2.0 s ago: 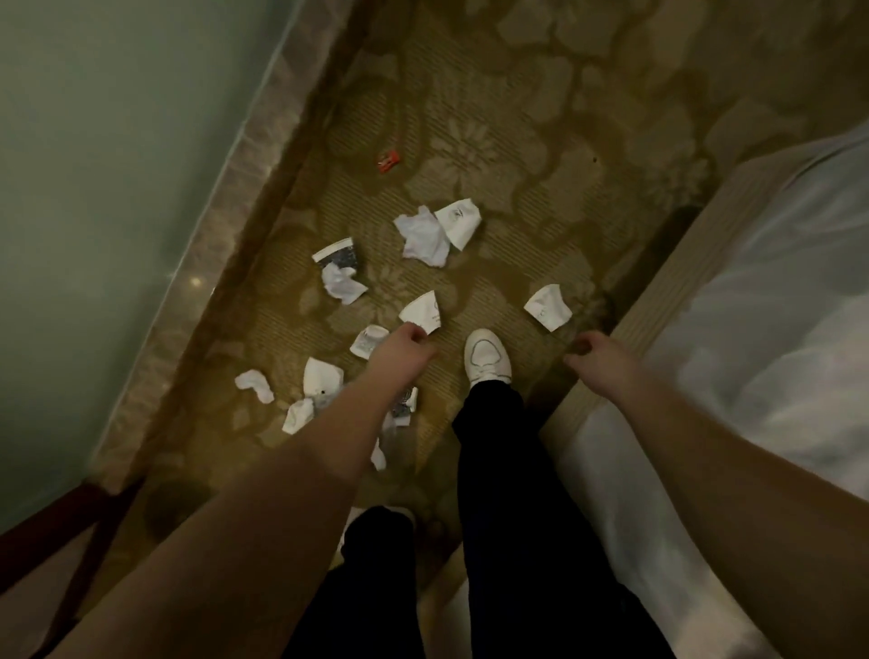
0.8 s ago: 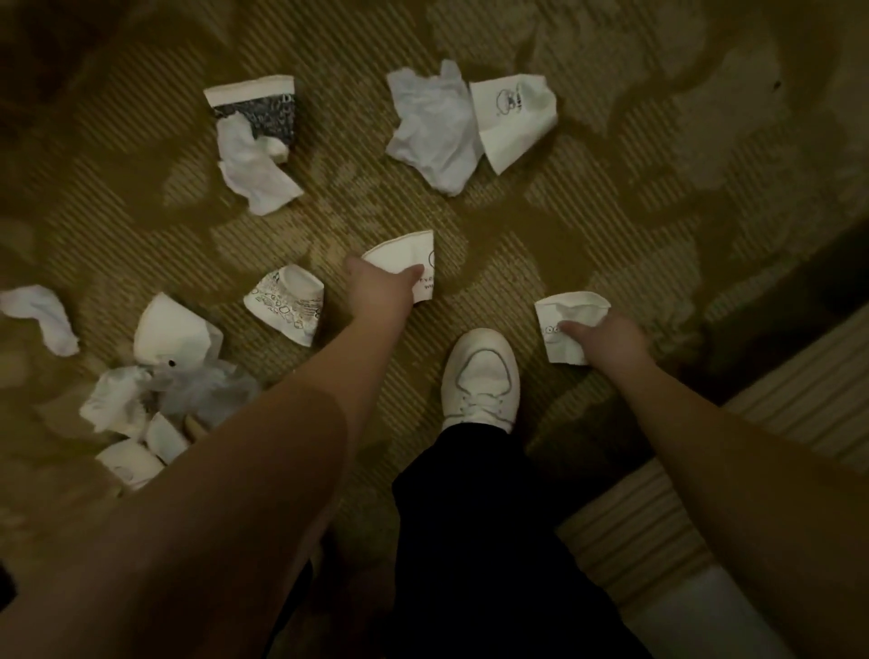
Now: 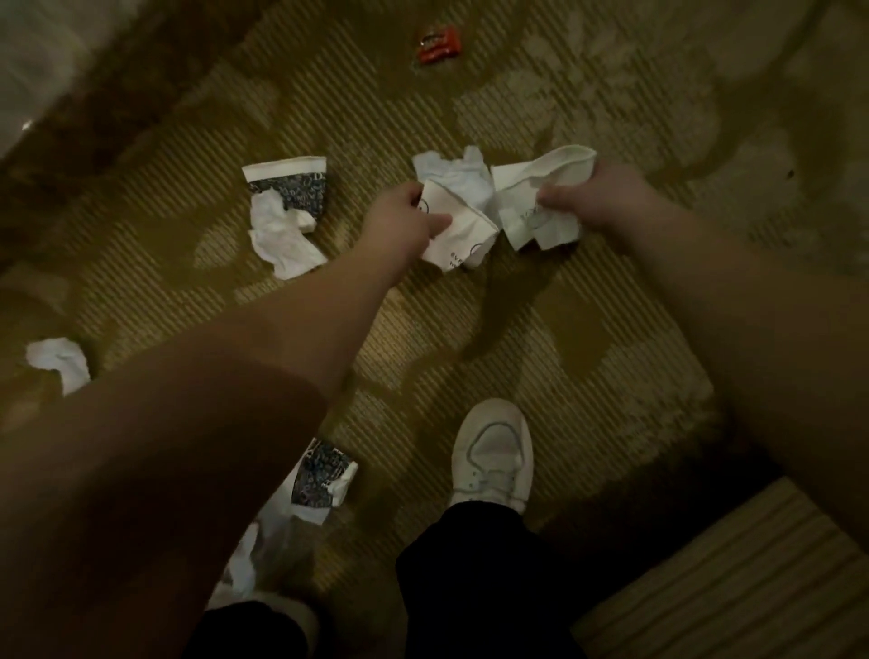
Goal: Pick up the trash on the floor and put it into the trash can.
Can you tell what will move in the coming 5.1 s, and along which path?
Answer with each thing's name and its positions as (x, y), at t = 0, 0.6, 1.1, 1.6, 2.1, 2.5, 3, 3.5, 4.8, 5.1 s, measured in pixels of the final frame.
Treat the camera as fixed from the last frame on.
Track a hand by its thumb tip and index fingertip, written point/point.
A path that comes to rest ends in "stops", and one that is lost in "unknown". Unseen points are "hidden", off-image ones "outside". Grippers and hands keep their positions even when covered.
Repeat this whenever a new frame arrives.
flattened white paper cup with print: (459, 228) (463, 239) (365, 223) (302, 244) (189, 331) outside outside outside hidden hidden
crushed white paper cup: (557, 197) (534, 221) (483, 154) (432, 95) (410, 161) (108, 451) outside outside hidden hidden
large crumpled white tissue: (455, 175) (458, 192) (354, 172) (279, 184) (141, 278) outside hidden outside hidden hidden
white paper cup with cartoon logo: (515, 198) (520, 185) (447, 142) (401, 90) (364, 141) outside hidden outside hidden hidden
left hand: (447, 218)/(437, 195) (457, 225)/(430, 199) (353, 210)/(344, 194) (290, 230)/(281, 209) (179, 324)/(162, 302) outside outside outside outside outside
right hand: (533, 192)/(555, 174) (513, 206)/(567, 169) (462, 145)/(474, 65) (420, 88)/(443, 33) (380, 146)/(416, 122) outside/(46, 391) unknown

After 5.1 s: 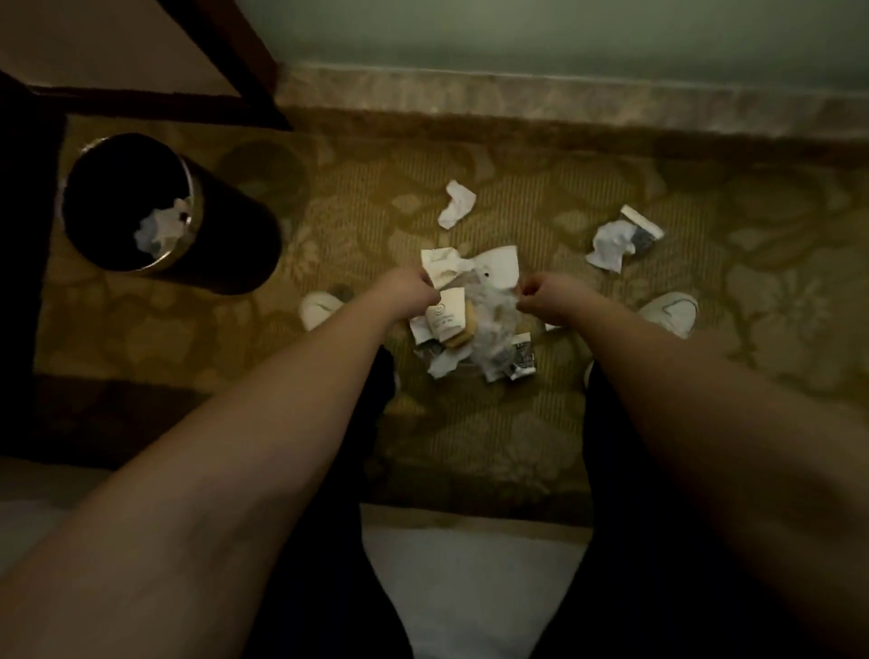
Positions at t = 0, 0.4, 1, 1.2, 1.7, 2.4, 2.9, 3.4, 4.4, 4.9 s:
white smiley paper cup: (447, 312) (447, 312) (443, 302) (446, 300) (414, 287) (414, 289) (415, 289) (416, 287) (405, 279) (314, 238)
white smiley paper cup: (403, 289) (403, 289) (403, 289) (403, 289) (403, 289) (411, 267) (411, 267) hidden hidden (326, 212)
brown paper cup: (464, 327) (464, 327) (455, 335) (474, 327) (564, 301) (557, 314) (557, 317) (517, 266) (503, 262) (415, 214)
white paper cup with doodle pattern: (560, 306) (560, 306) (560, 306) (560, 306) (560, 306) (558, 293) (560, 294) (527, 240) (505, 234) (419, 172)
left hand: (440, 295)/(434, 292) (418, 324)/(414, 328) (462, 309)/(440, 317) (441, 312)/(437, 309) (409, 297)/(401, 292) (417, 284)/(386, 285) (419, 284)/(386, 284) (419, 285)/(396, 284) (405, 279)/(391, 276) (316, 244)/(298, 235)
right hand: (517, 303)/(526, 296) (497, 325)/(504, 326) (464, 318)/(468, 316) (481, 306)/(483, 307) (573, 285)/(576, 293) (553, 310)/(583, 289) (550, 312)/(578, 297) (515, 262)/(525, 258) (499, 252)/(518, 237) (415, 197)/(439, 177)

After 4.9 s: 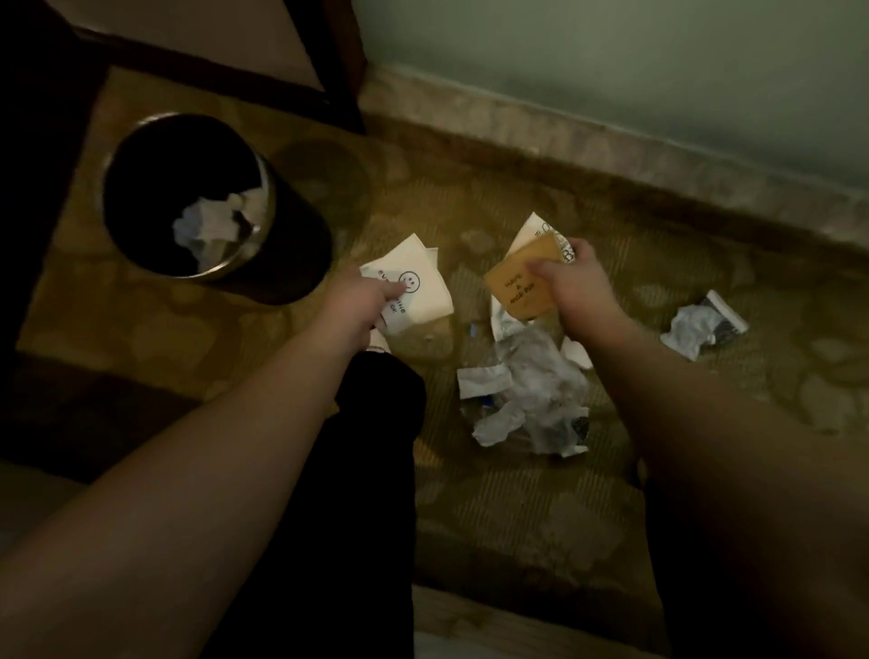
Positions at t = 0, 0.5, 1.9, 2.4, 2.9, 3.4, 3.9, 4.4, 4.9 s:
white smiley paper cup: (409, 285) (151, 224) hidden hidden hidden hidden hidden hidden hidden
brown paper cup: (525, 279) (264, 189) hidden hidden hidden hidden hidden hidden hidden
white paper cup with doodle pattern: (540, 232) (198, 123) hidden hidden hidden hidden hidden hidden hidden
white paper cup with black dot: (576, 352) (576, 352) (576, 352) (576, 352) (577, 348) (577, 355) (547, 339) (511, 330) (517, 332)
black patterned paper cup: (724, 315) (724, 315) (724, 315) (724, 315) (724, 315) (695, 315) (668, 320) (629, 320) (596, 305)
crumpled white tissue: (693, 329) (693, 329) (693, 329) (693, 329) (693, 329) (671, 333) (678, 333) (642, 337) (613, 320)
crushed printed paper cup with tissue strip: (505, 321) (505, 321) (505, 321) (505, 321) (505, 321) (505, 321) (505, 321) (505, 321) (517, 296)
left hand: (407, 291)/(387, 276) (144, 229)/(104, 219) (478, 254)/(464, 232) (648, 343)/(635, 337) (605, 347)/(582, 311) (605, 342)/(589, 326) (577, 329)/(556, 321) (530, 318)/(518, 313) (531, 318)/(508, 300)
right hand: (532, 261)/(558, 241) (253, 160)/(274, 126) (565, 282)/(561, 267) (763, 397)/(758, 397) (677, 338)/(704, 312) (682, 327)/(678, 322) (689, 321)/(699, 319) (642, 329)/(641, 326) (615, 310)/(613, 307)

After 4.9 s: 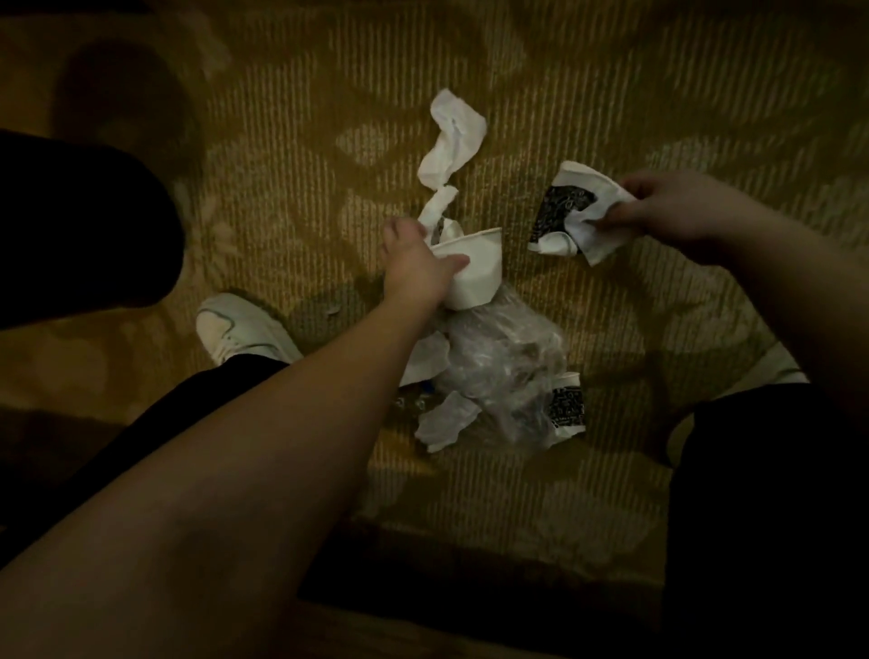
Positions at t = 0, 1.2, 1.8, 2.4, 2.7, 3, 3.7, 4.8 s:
white paper cup with black dot: (470, 268) (462, 267) (224, 203) outside outside outside outside hidden
black patterned paper cup: (570, 208) (491, 114) (309, 15) outside outside outside outside hidden
crumpled white tissue: (597, 232) (508, 154) (336, 96) outside outside outside outside hidden
crushed printed paper cup with tissue strip: (440, 221) (421, 218) outside outside outside outside hidden hidden
left hand: (465, 255)/(426, 232) (438, 247)/(407, 216) (73, 218)/(59, 181) outside outside outside outside (458, 435)/(417, 408)
right hand: (594, 217)/(591, 210) (487, 127)/(518, 115) (254, 72)/(302, 11) outside outside outside outside (511, 422)/(550, 348)

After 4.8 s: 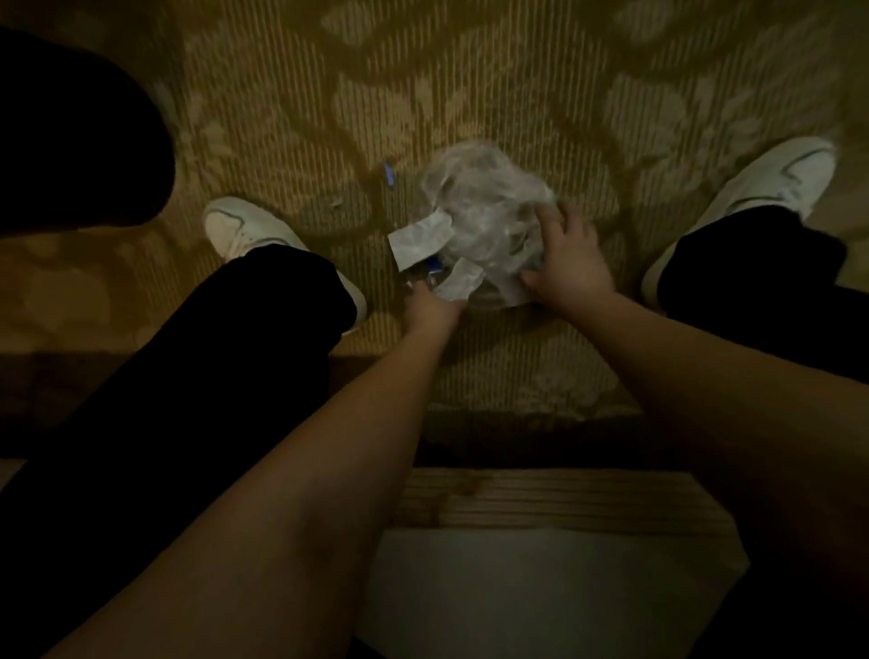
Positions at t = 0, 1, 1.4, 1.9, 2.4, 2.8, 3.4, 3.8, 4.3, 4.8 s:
clear plastic bag: (486, 217) (479, 222) (528, 172) (568, 82) (520, 109) (549, 117) (502, 77) outside hidden hidden
flat white tissue piece: (420, 239) (439, 238) (422, 221) (420, 164) (396, 164) (394, 166) (386, 142) outside hidden hidden
small crumpled white tissue: (459, 280) (449, 259) hidden hidden hidden hidden hidden hidden hidden hidden
left hand: (468, 295)/(427, 284) (418, 248)/(403, 226) (396, 228)/(399, 229) (397, 185)/(393, 183) (391, 182)/(357, 172) (375, 182)/(352, 167) (390, 156)/(370, 142) outside unknown
right hand: (515, 270)/(543, 202) (498, 215)/(507, 209) (603, 98)/(603, 55) (596, 93)/(616, 47) (500, 147)/(520, 90) (512, 168)/(557, 98) (549, 90)/(554, 51) outside unknown

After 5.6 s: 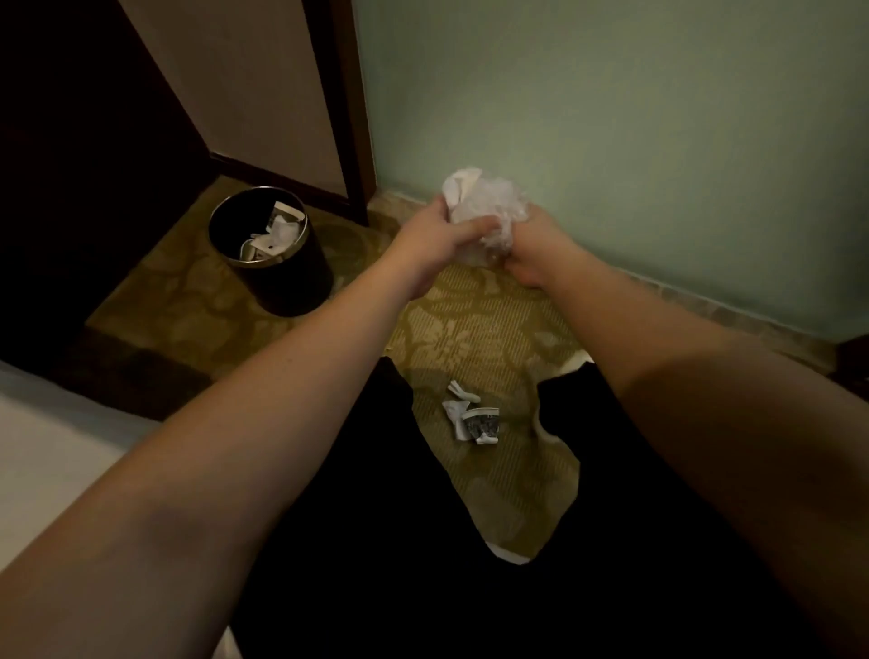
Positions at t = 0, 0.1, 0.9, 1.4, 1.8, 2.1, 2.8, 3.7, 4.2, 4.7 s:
clear plastic bag: (486, 215) (470, 225) (444, 365) (435, 412) (433, 425) (471, 426) (457, 413) (381, 328) (286, 255) (245, 213)
flat white tissue piece: (462, 185) (448, 197) hidden hidden hidden hidden hidden hidden hidden hidden
black patterned paper cup: (482, 425) (482, 425) (482, 425) (481, 424) (478, 423) (506, 400) (501, 399) (460, 355) (363, 250) (288, 210)
twisted white tissue strip: (463, 393) (463, 393) (463, 393) (463, 393) (463, 393) (463, 393) (463, 393) (466, 334) (365, 220) (268, 190)
left hand: (503, 221)/(478, 206) (484, 231)/(468, 215) unknown
right hand: (475, 212)/(461, 208) (451, 231)/(443, 227) (508, 384)/(508, 390) (476, 421)/(496, 425) (479, 414)/(493, 418) (511, 394)/(515, 389) (504, 394)/(506, 389) (463, 349)/(469, 349) (368, 241)/(371, 237) (284, 204)/(285, 194)

